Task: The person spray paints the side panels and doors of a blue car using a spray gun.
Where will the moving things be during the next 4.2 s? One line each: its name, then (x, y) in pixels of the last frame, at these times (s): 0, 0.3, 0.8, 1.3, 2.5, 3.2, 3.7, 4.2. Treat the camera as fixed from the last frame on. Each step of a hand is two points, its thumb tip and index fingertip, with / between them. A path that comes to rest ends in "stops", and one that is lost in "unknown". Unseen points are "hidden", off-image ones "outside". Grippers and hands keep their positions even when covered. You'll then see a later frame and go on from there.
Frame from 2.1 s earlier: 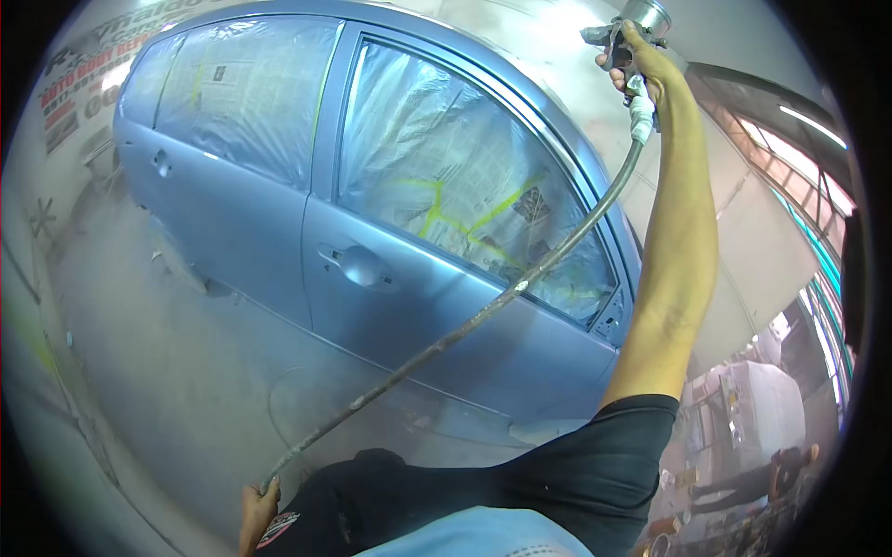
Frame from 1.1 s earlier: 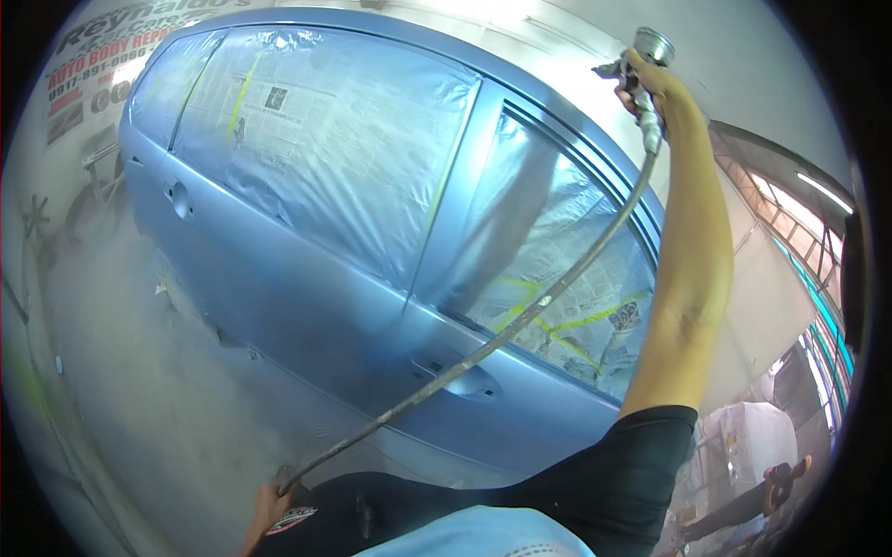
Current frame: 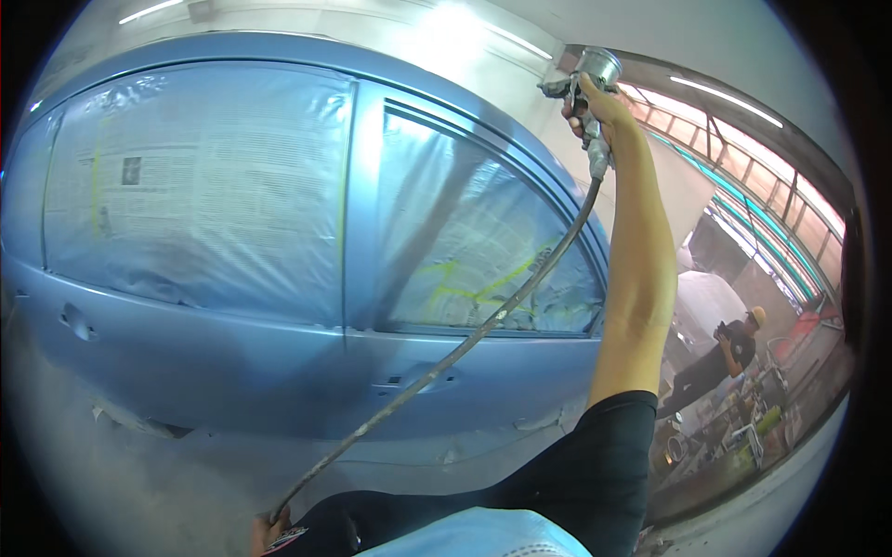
metal spray gun with paint cup: (583, 86) (647, 158) (647, 173) outside (664, 223) (666, 308) (667, 271) (668, 215)
paint-stained air hose: (467, 343) (513, 369) (510, 392) (390, 328) (524, 399) (548, 423) (538, 408) (537, 369)
left hand: (285, 510)/(285, 526) (337, 509)/(334, 521) (335, 519)/(330, 530) (284, 538)/(292, 553) (414, 519)/(406, 534) (442, 488)/(432, 507) (429, 497)/(419, 514) (454, 494)/(450, 513)
right hand: (578, 71)/(572, 90) (644, 144)/(633, 164) (642, 158)/(631, 179) outside/(422, 15) (665, 226)/(651, 239) (664, 311)/(654, 319) (668, 270)/(657, 278) (675, 217)/(656, 221)

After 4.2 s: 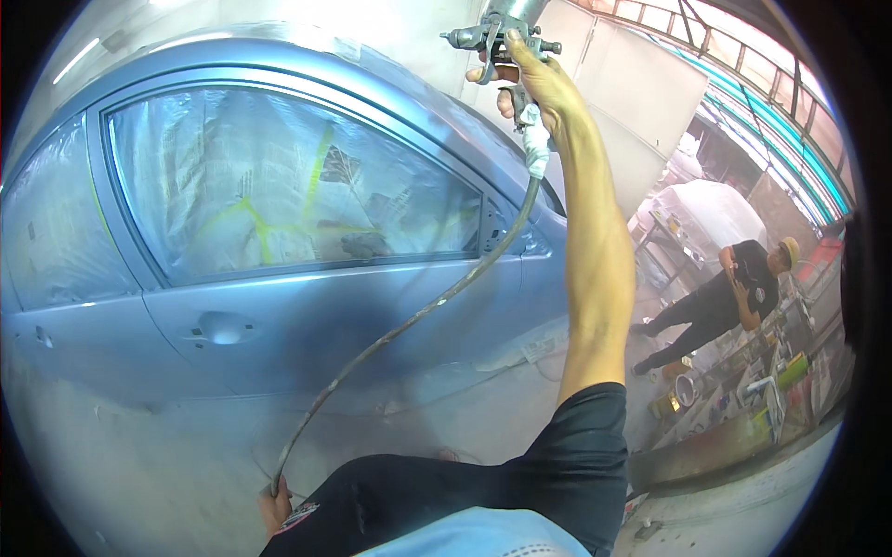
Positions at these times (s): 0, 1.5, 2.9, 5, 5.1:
metal spray gun with paint cup: (502, 35) (476, 3) (588, 92) (510, 99) (493, 83)
paint-stained air hose: (411, 322) (395, 300) (613, 286) (564, 252) (546, 251)
left hand: (281, 476)/(286, 496) (365, 526)/(377, 535) (670, 410)/(648, 427) (675, 313)/(656, 337) (674, 320)/(654, 347)
right hand: (514, 32)/(490, 56) outside/(451, 19) (603, 96)/(572, 102) (521, 108)/(501, 118) (503, 83)/(480, 94)

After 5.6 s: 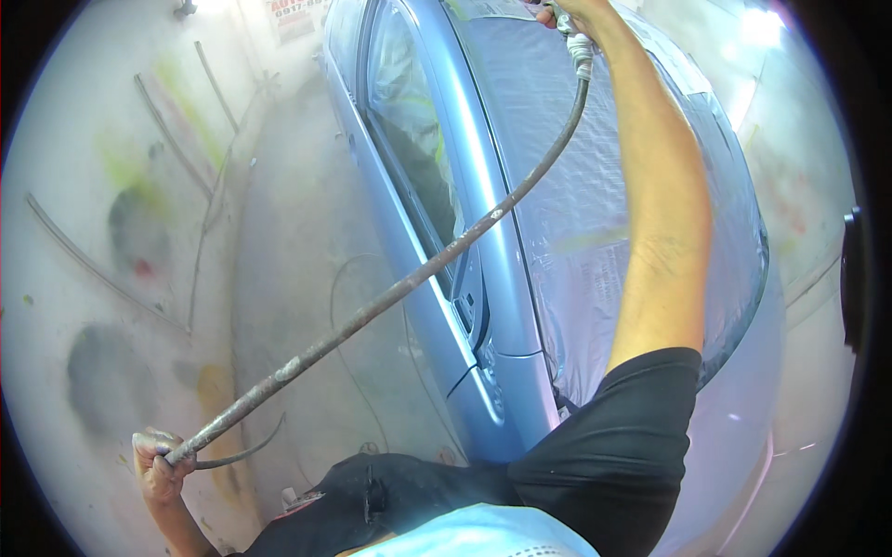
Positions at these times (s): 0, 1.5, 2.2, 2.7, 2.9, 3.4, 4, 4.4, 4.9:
metal spray gun with paint cup: (564, 17) (712, 2) (219, 133) (263, 176) (277, 180) (276, 171) (274, 140) (284, 124) (280, 104)
paint-stained air hose: (411, 281) (455, 416) (247, 325) (334, 320) (314, 265) (260, 182) (248, 162) (276, 176) (265, 148)
left hand: (151, 461)/(177, 463) (164, 446)/(188, 437) (180, 313)/(174, 313) (239, 305)/(240, 308) (237, 328)/(238, 334) (212, 297)/(211, 307) (250, 172)/(252, 178) (267, 170)/(270, 175) (267, 141)/(272, 151)
right hand: outside (719, 22)/(703, 56) (204, 184)/(245, 171) (251, 199)/(260, 191) (261, 203)/(267, 194) (265, 182)/(273, 177) (264, 146)/(268, 148) (274, 129)/(276, 133) (273, 106)/(278, 110)

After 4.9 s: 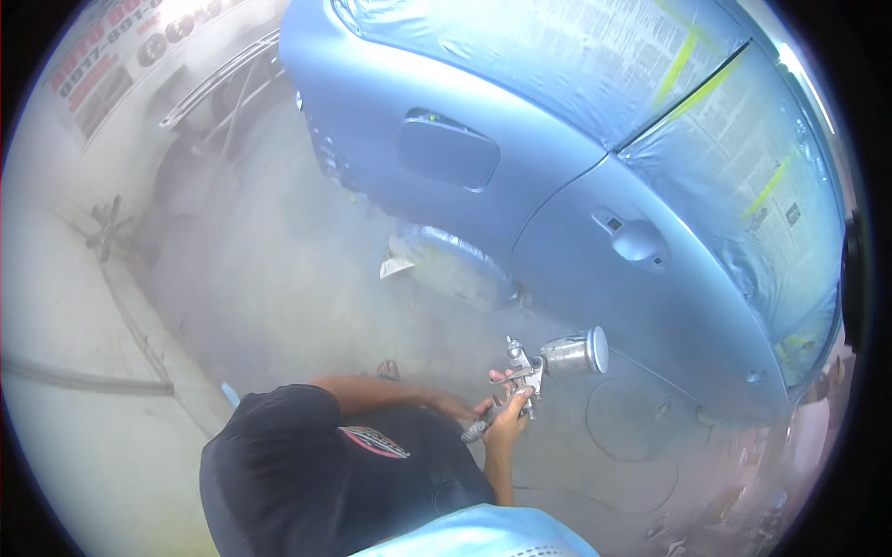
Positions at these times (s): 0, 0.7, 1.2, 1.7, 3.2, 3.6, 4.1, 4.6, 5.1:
metal spray gun with paint cup: (539, 365) (476, 384) (379, 353) (276, 301) (488, 196) (607, 293) (490, 213) (437, 162) (541, 234)
paint-stained air hose: (464, 436) (369, 428) (370, 400) (360, 379) (380, 386) (414, 363) (381, 367) (404, 386) (447, 398)
left hand: (468, 427)/(469, 422) (334, 398)/(335, 403) (299, 335)/(300, 344) (283, 326)/(287, 330) (289, 328)/(290, 344) (321, 315)/(326, 338) (308, 313)/(320, 330) (353, 345)/(354, 360) (380, 343)/(380, 362)
right hand: (532, 387)/(511, 373) (459, 403)/(456, 375) (338, 365)/(391, 350) (237, 310)/(315, 299) (462, 200)/(477, 224) (595, 289)/(587, 301) (470, 214)/(475, 243) (413, 168)/(432, 200) (527, 242)/(527, 258)

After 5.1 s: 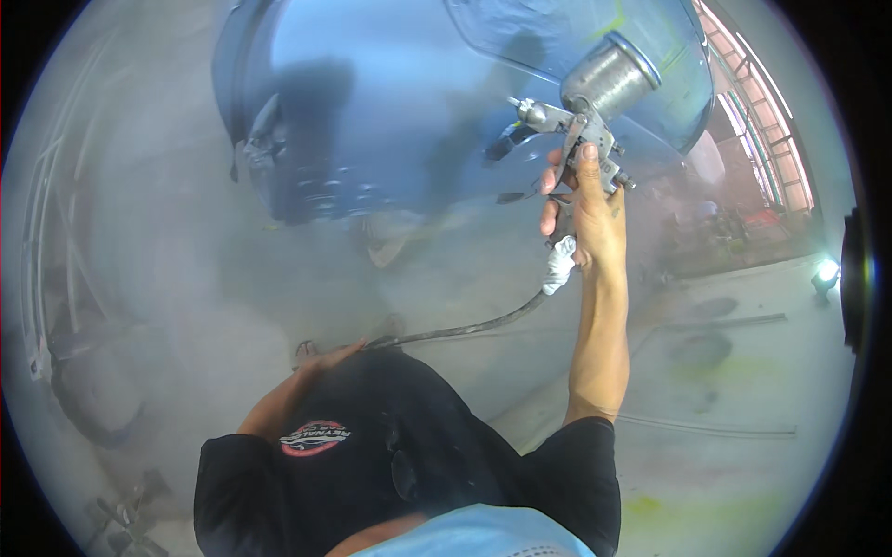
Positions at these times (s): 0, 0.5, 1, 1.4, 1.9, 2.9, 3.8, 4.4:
metal spray gun with paint cup: (585, 123) (600, 137) (632, 183) (452, 206) (93, 322) (346, 320) (351, 330) (314, 179)
paint-stained air hose: (467, 329) (444, 328) (415, 327) (351, 386) (260, 401) (271, 426) (252, 431) (285, 380)
left hand: (366, 338)/(372, 352) (317, 346)/(331, 368) (281, 360)/(301, 384) (252, 372)/(272, 390) (216, 387)/(226, 389) (188, 460)/(198, 458) (179, 488)/(196, 500) (264, 441)/(284, 457)
right hand: (593, 139)/(559, 151) (602, 151)/(573, 164) (617, 175)/(599, 192) (412, 258)/(411, 262) (88, 371)/(110, 337) (321, 349)/(317, 333) (301, 376)/(311, 352) (310, 250)/(323, 225)

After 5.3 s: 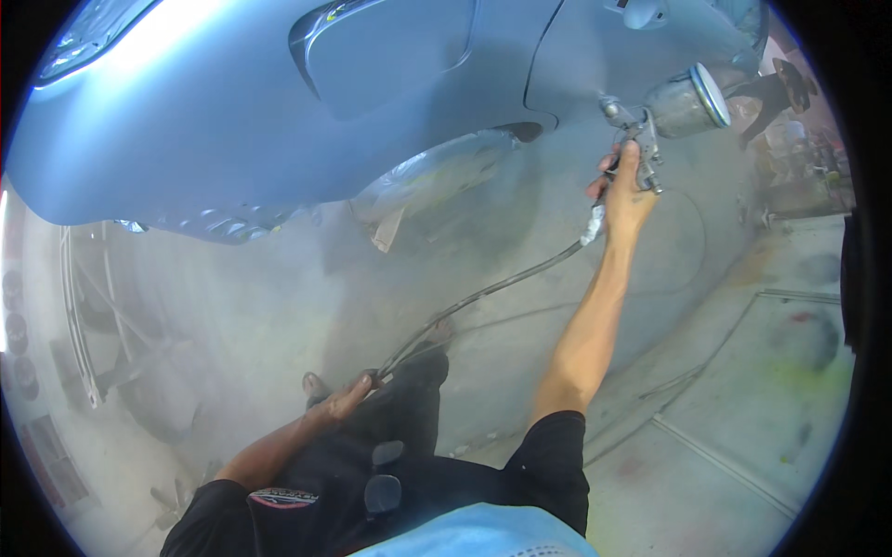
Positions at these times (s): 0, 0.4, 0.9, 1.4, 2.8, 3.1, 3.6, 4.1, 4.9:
metal spray gun with paint cup: (647, 125) (629, 170) (331, 251) (397, 228) (322, 291) (500, 225) (558, 217) (405, 278) (581, 181)
paint-stained air hose: (474, 297) (437, 304) (318, 329) (329, 315) (313, 352) (392, 328) (397, 308) (355, 347) (444, 246)
left hand: (366, 377)/(379, 376) (331, 382)/(340, 382) (289, 418)/(293, 416) (293, 410)/(301, 412) (296, 410)/(289, 405) (321, 408)/(310, 390) (325, 386)/(323, 382) (307, 402)/(297, 399) (387, 325)/(369, 315)
right hand: (628, 141)/(611, 148) (600, 190)/(592, 193) (306, 305)/(324, 287) (373, 276)/(373, 266) (325, 329)/(334, 311) (480, 261)/(478, 255) (525, 239)/(522, 241) (405, 313)/(415, 299) (580, 188)/(561, 191)

